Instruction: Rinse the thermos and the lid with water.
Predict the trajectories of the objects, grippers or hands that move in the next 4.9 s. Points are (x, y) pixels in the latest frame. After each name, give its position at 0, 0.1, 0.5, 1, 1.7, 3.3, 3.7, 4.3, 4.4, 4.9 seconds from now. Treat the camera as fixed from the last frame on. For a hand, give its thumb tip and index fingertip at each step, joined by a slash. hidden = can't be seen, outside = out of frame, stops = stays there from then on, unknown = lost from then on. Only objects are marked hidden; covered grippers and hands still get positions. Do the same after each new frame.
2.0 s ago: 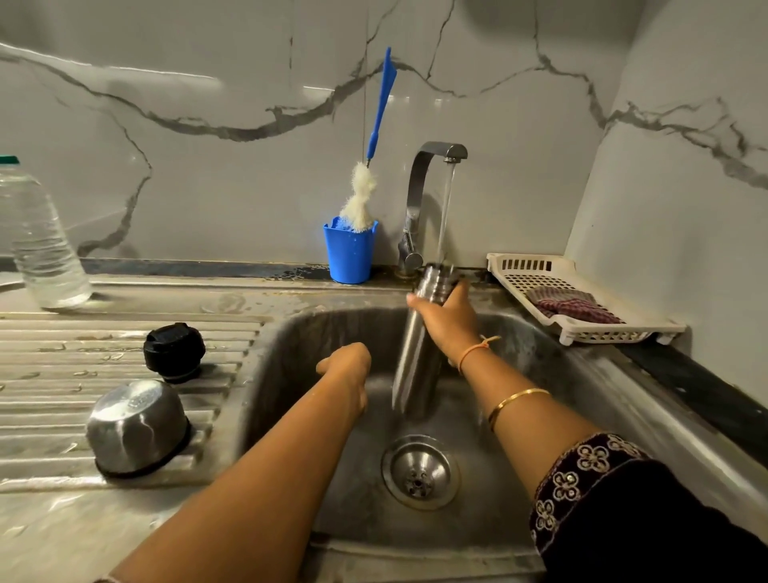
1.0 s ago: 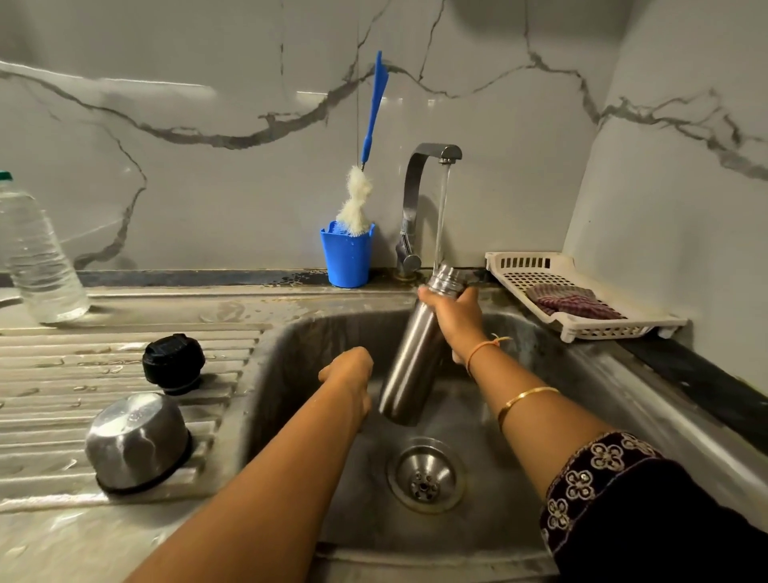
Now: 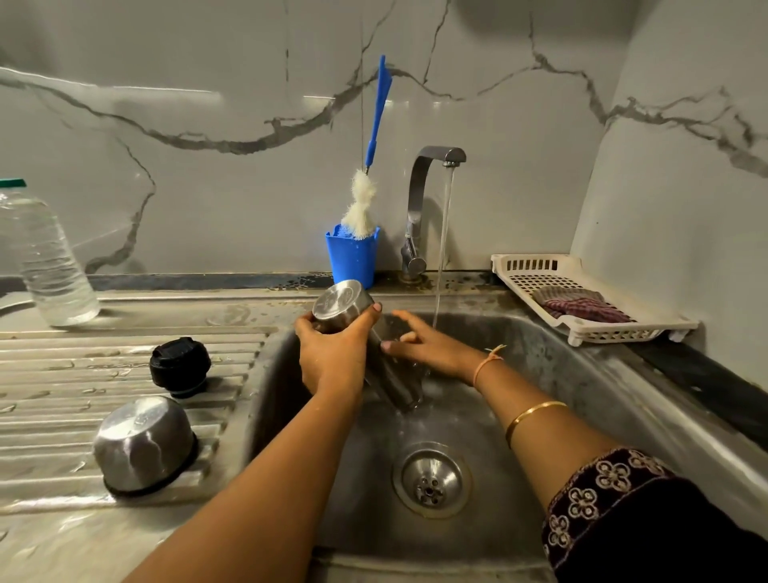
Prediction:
steel thermos bottle: (372, 344) (375, 342) (431, 341) (430, 320) (393, 315) hidden (428, 313) (397, 333) (398, 332) (376, 320)
left hand: (374, 300)/(321, 305) (378, 296)/(328, 296) (409, 314)/(370, 295) (375, 319)/(352, 314) (345, 312)/(342, 335) unknown
right hand: (377, 346)/(389, 310) (363, 360)/(372, 299) (410, 323)/(435, 305) (404, 321)/(432, 285) (425, 314)/(465, 246) unknown

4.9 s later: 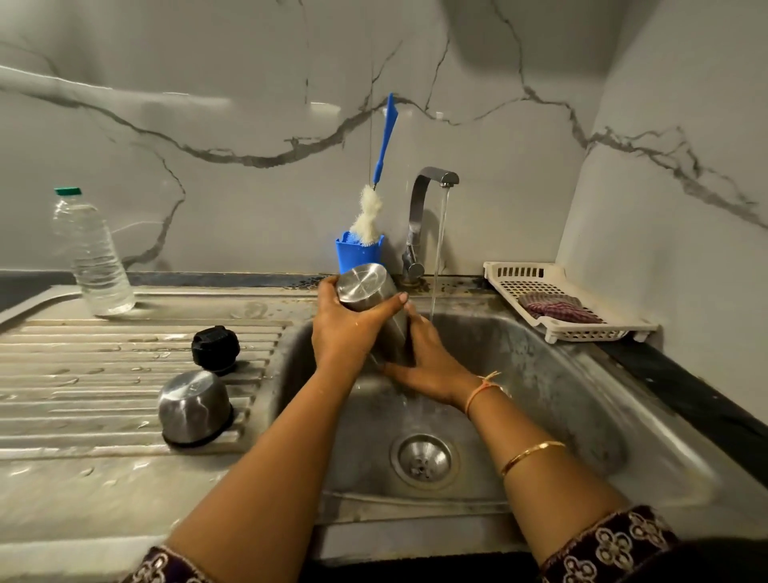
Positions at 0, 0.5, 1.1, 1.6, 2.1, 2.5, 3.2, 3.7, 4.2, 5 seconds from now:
steel thermos bottle: (380, 315) (425, 320) (430, 280) (408, 338) (365, 339) (356, 319) (174, 274) (31, 274) (111, 258) (119, 269)
left hand: (406, 293)/(352, 272) (335, 326)/(329, 321) (344, 381)/(338, 342) (406, 401)/(370, 342) (398, 387)/(350, 343) (398, 366)/(344, 329) (217, 355)/(173, 289) (88, 321)/(23, 280) (138, 300)/(107, 267) (144, 316)/(114, 275)
right hand: (370, 363)/(403, 297) (397, 303)/(433, 281) (395, 287)/(439, 260) (382, 317)/(414, 289) (401, 295)/(412, 275) (412, 311)/(416, 307) (354, 354)/(350, 367) (328, 369)/(327, 383) (317, 369)/(321, 386) (314, 366)/(316, 382)

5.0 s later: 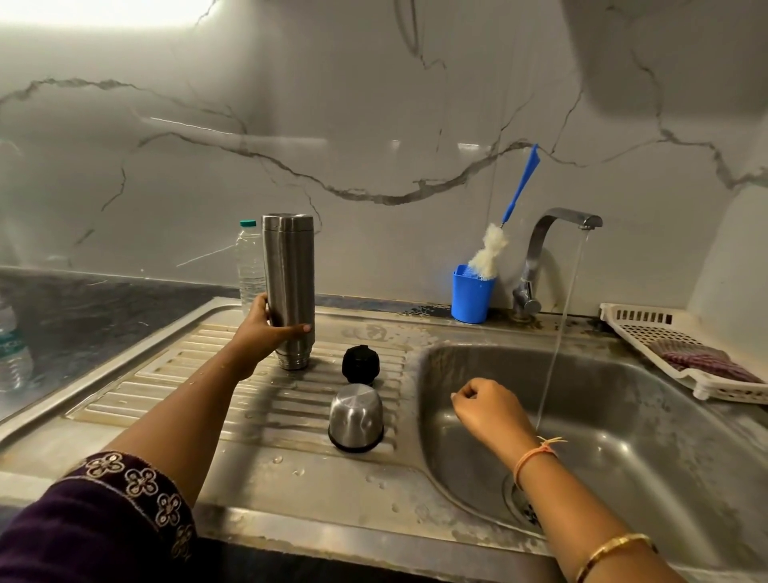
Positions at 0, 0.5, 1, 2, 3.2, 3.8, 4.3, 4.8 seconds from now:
steel thermos bottle: (290, 290) (290, 289) (298, 312) stops
black thermos stopper: (360, 364) (360, 364) (360, 364) (361, 366) (548, 398) (545, 341) (546, 361) (551, 347)
left hand: (306, 331)/(281, 294) (307, 330)/(280, 292) (281, 321)/(223, 294) (382, 362)/(364, 344) (525, 368)/(521, 378) (521, 348)/(508, 331) (537, 329)/(556, 347) (544, 322)/(552, 344)
right hand: (452, 392)/(456, 408) (452, 391)/(456, 407) (456, 390)/(458, 406) (464, 396)/(464, 407) (540, 374)/(522, 395) (547, 335)/(548, 328) (557, 316)/(557, 333) (565, 325)/(549, 342)

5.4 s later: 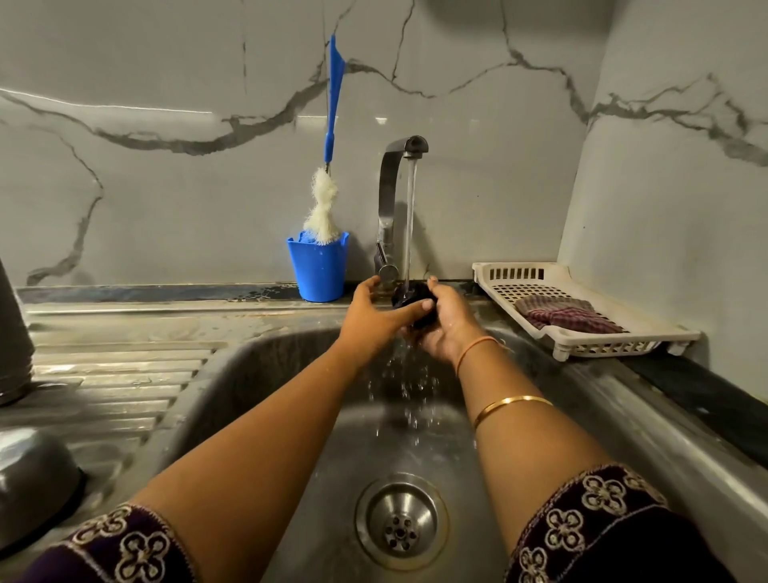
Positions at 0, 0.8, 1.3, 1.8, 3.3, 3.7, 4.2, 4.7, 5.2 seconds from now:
black thermos stopper: (414, 304) (410, 309) (419, 315) (420, 313) (423, 321) (421, 318) (408, 318) (394, 323) (421, 330)
left hand: (428, 305)/(384, 278) (415, 311)/(398, 276) (428, 329)/(414, 289) (434, 324)/(420, 290) (414, 291)/(415, 316) (405, 282)/(407, 310) (400, 284)/(393, 301) (359, 284)/(373, 309) (370, 302)/(383, 322)
right hand: (424, 281)/(405, 296) (419, 285)/(397, 300) (425, 298)/(408, 324) (426, 295)/(413, 315) (430, 301)/(422, 315) (427, 307)/(411, 326) (405, 290)/(391, 316) (395, 303)/(389, 317) (420, 315)/(408, 329)

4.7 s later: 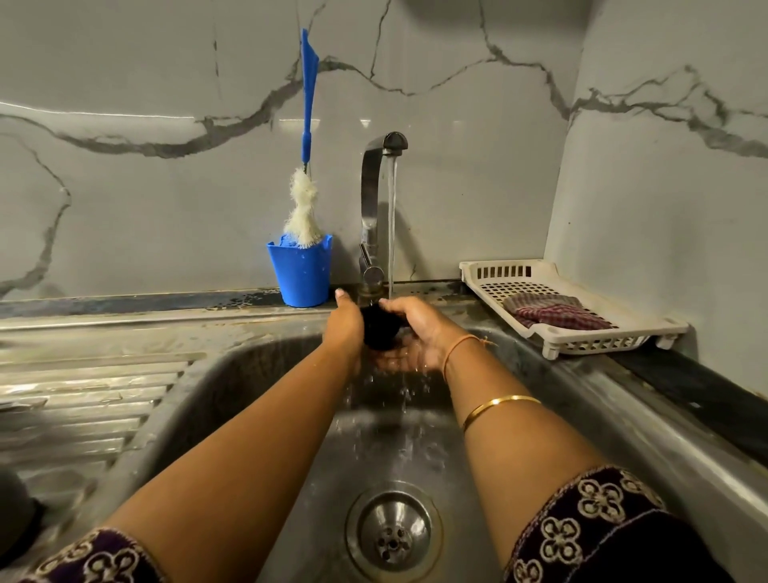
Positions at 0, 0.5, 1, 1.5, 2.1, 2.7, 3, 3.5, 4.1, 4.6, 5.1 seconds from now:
black thermos stopper: (380, 327) (408, 333) (400, 328) (398, 327) (401, 333) (396, 341) (412, 316) (386, 320) (387, 339) (391, 325) (375, 323)
left hand: (342, 288)/(359, 313) (354, 305)/(369, 326) (397, 303)/(396, 314) (413, 348)/(388, 306) (414, 354)/(384, 291) (404, 376)/(364, 296) (401, 371)/(401, 339) (386, 348)/(389, 343) (362, 352)/(357, 338) (384, 312)/(399, 318) (344, 285)/(357, 282)
right hand: (380, 306)/(375, 321) (406, 317)/(395, 332) (404, 307)/(387, 336) (382, 291)/(379, 323) (397, 311)/(387, 333) (382, 306)/(387, 324) (414, 299)/(397, 327) (378, 289)/(388, 309) (381, 307)/(384, 339) (393, 284)/(407, 315) (364, 301)/(379, 313)

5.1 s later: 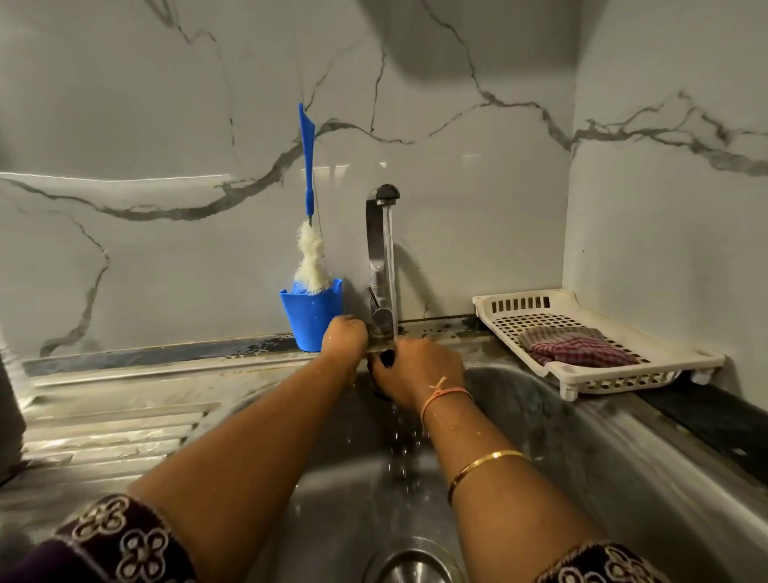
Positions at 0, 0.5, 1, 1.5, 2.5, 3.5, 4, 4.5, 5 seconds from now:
black thermos stopper: (384, 367) (388, 364) (392, 406) (358, 436) (106, 430) (94, 437) stops
steel cup lid: (13, 577) (13, 577) (13, 577) (13, 577) (13, 577) (186, 490) (420, 395) (389, 368) (401, 379)
left hand: (353, 329)/(366, 325) (389, 318)/(395, 313) (367, 389)/(371, 392) (228, 490)/(261, 452) outside outside (356, 398)/(356, 383) (377, 358)/(399, 371) (370, 361)/(397, 384)
right hand: (371, 346)/(388, 356) (385, 342)/(394, 358) (375, 384)/(389, 388) (326, 413)/(346, 410) (70, 438)/(115, 411) (111, 524)/(160, 455) (406, 372)/(416, 368) (373, 352)/(384, 331) (413, 340)/(404, 380)

